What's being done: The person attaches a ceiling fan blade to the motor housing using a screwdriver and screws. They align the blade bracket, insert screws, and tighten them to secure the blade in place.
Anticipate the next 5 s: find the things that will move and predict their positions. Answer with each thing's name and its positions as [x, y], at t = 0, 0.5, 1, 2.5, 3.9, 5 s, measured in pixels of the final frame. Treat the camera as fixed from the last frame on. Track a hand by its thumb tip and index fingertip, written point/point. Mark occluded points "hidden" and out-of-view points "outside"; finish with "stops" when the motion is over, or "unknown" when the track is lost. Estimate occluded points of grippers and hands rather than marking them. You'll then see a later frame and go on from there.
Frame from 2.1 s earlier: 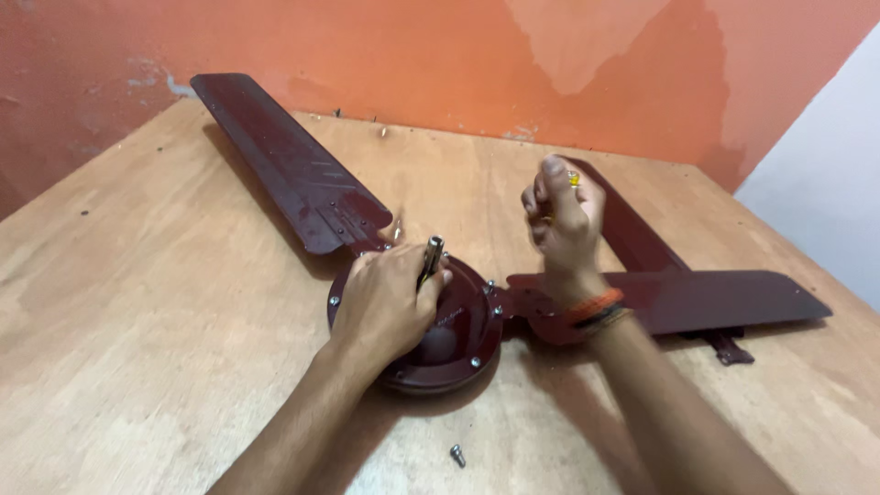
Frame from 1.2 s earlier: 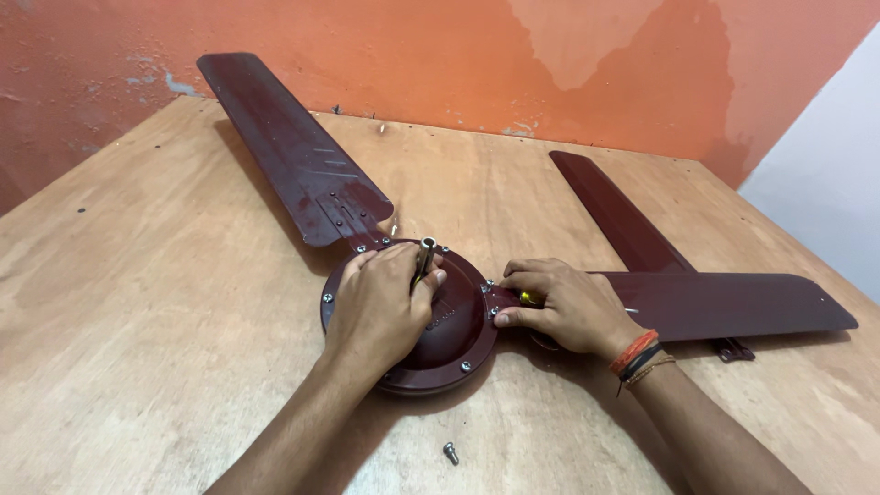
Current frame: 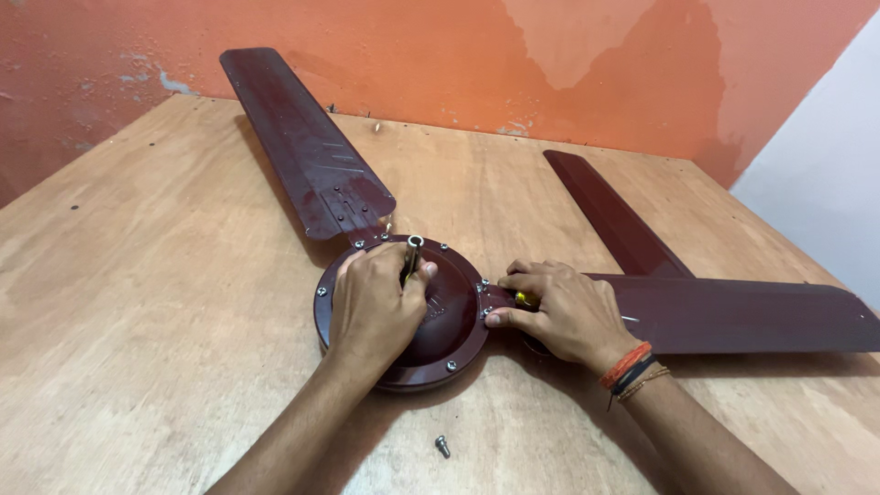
yellow screwdriver: [523, 298] [541, 257] [522, 210] [502, 220] [501, 226] [497, 228]
right hand: [484, 325]/[505, 289] [505, 257]/[526, 254] [581, 144]/[536, 198] [502, 193]/[495, 165] [498, 203]/[512, 174] [485, 199]/[498, 162]

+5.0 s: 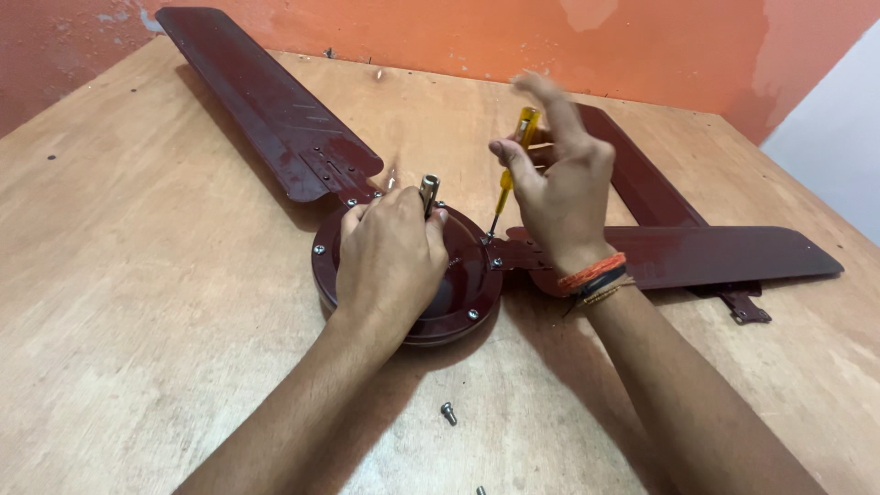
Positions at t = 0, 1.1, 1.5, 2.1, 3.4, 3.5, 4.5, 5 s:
right hand: [498, 138]/[514, 94] [515, 143]/[509, 96] [517, 140]/[513, 119] [517, 145]/[504, 102] [506, 145]/[523, 116] [497, 149]/[527, 119] [516, 150]/[527, 113] [513, 139]/[503, 114]

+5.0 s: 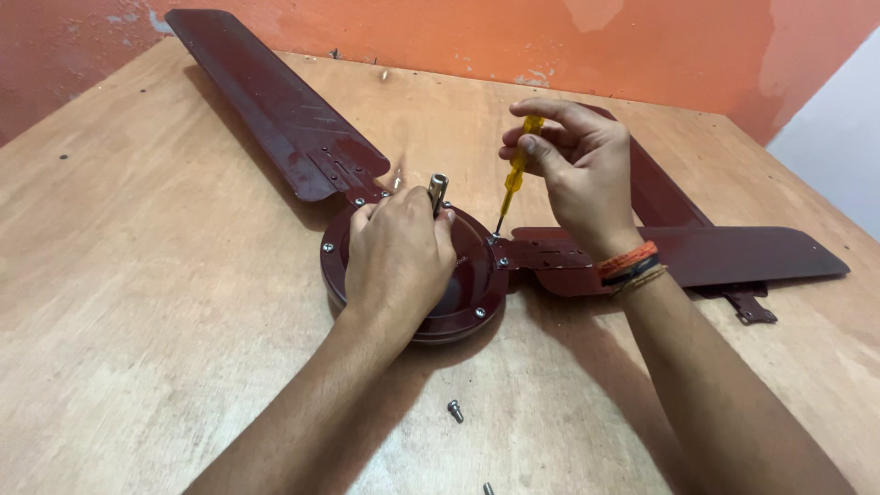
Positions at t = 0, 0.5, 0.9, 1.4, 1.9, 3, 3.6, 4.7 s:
yellow screwdriver: [516, 175] [522, 177] [525, 176] [511, 186] hidden [523, 207] [499, 174] [527, 180]
right hand: [523, 137]/[513, 111] [520, 140]/[537, 117] [524, 111]/[530, 122] [515, 77]/[533, 136] [543, 93]/[522, 132] [579, 102]/[558, 147] [500, 101]/[484, 110] [534, 157]/[528, 127]

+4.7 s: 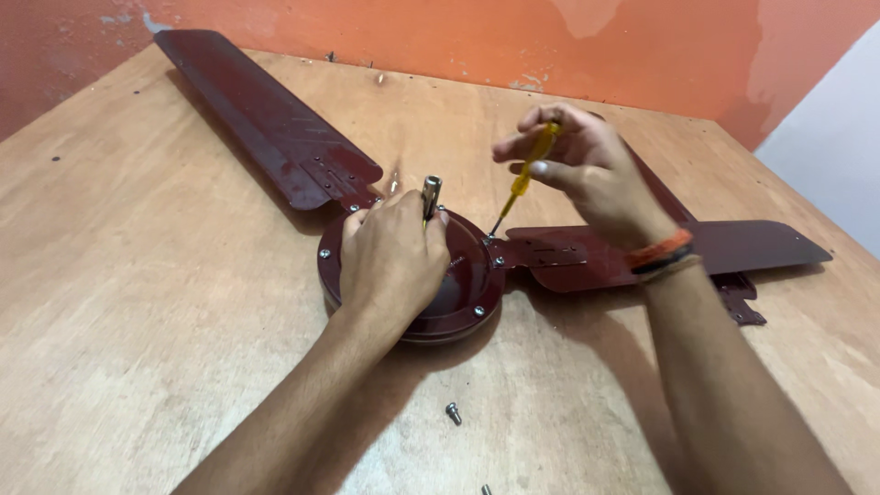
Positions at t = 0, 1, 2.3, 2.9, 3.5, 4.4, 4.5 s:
yellow screwdriver: [523, 180] [512, 173] [489, 178] [514, 171] stops
right hand: [529, 158]/[523, 128] [518, 128]/[504, 113] [483, 159]/[470, 124] [504, 142]/[528, 100] [518, 133]/[513, 114] [518, 134]/[535, 123] [518, 134]/[533, 119]

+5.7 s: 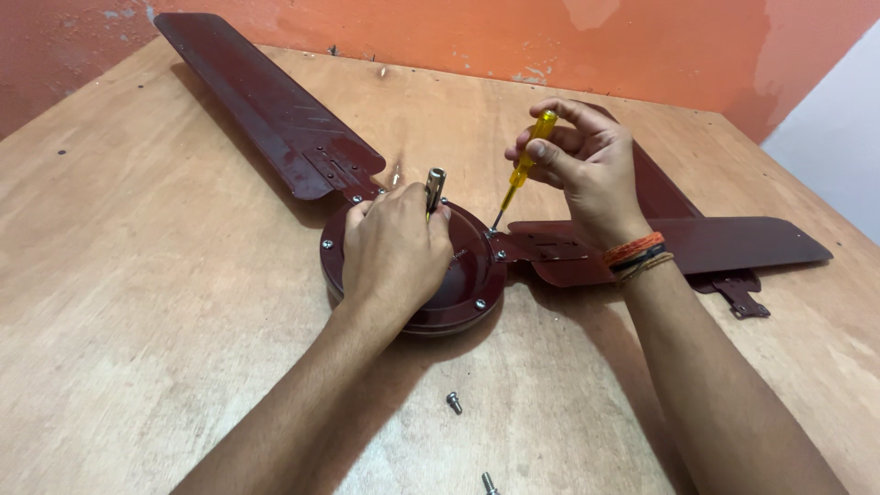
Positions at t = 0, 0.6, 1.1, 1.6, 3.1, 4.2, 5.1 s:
maroon fan motor housing with two blades: [417, 265] [418, 264] [415, 267] [412, 262] [414, 265] [430, 291] [412, 249]
yellow screwdriver: [523, 169] [512, 168] [525, 172] [538, 153] [589, 147] hidden [702, 275]
maroon fan blade with bracket: [659, 194] [659, 194] [659, 194] [659, 194] [659, 194] [638, 177] [614, 181]
silver screw: [494, 232] [494, 234] [492, 234] [361, 191] stops
left hand: [440, 211]/[424, 216] [440, 211]/[425, 214] [440, 211]/[425, 217] [421, 232]/[421, 214] [425, 241]/[399, 195] [452, 238]/[446, 225] [428, 199]/[423, 194]
right hand: [532, 141]/[533, 115] [512, 137]/[505, 107] [535, 118]/[529, 117] [559, 90]/[553, 85] [623, 78]/[618, 74] [626, 246]/[669, 222] [598, 251]/[634, 242]

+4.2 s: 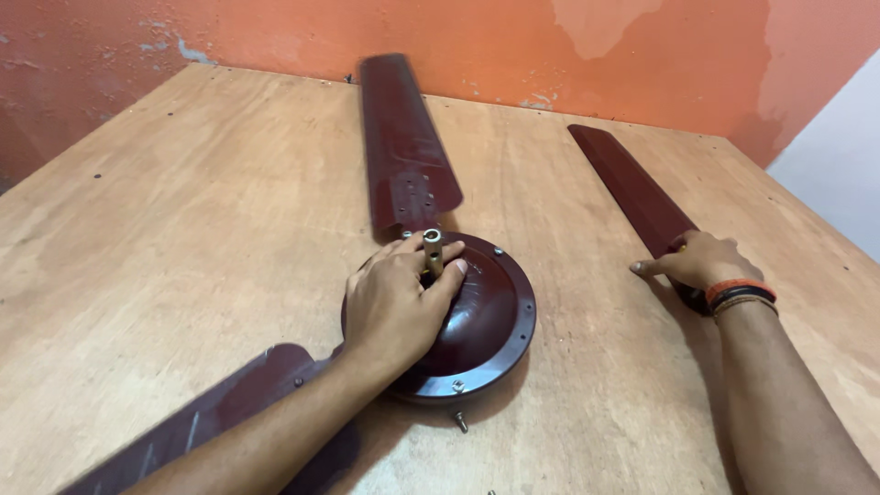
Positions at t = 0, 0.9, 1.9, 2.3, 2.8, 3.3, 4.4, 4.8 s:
maroon fan motor housing with two blades: [440, 315] [423, 274] stops
yellow screwdriver: hidden [709, 300] [567, 219] [558, 206] [604, 307] [611, 288] [644, 293] [649, 296]
maroon fan blade with bracket: [643, 203] [618, 208] [576, 233] [557, 229] [535, 218] [596, 221] [698, 224] [692, 231]
silver screw: [461, 421] [461, 421] [461, 421] [461, 421] [461, 421] [461, 421] [492, 310] [503, 270]
left hand: [461, 264]/[456, 252] [439, 226]/[434, 221] [553, 361]/[511, 302] [544, 346]/[502, 323] [465, 228]/[457, 279] [466, 202]/[452, 269] [495, 287]/[513, 281] [497, 265]/[502, 254]
right hand: [633, 271]/[676, 247] [605, 276]/[640, 267] [559, 236]/[558, 233] [546, 216]/[548, 215] [607, 205]/[615, 224] [616, 220]/[617, 228] [660, 236]/[675, 246] [660, 244]/[680, 249]

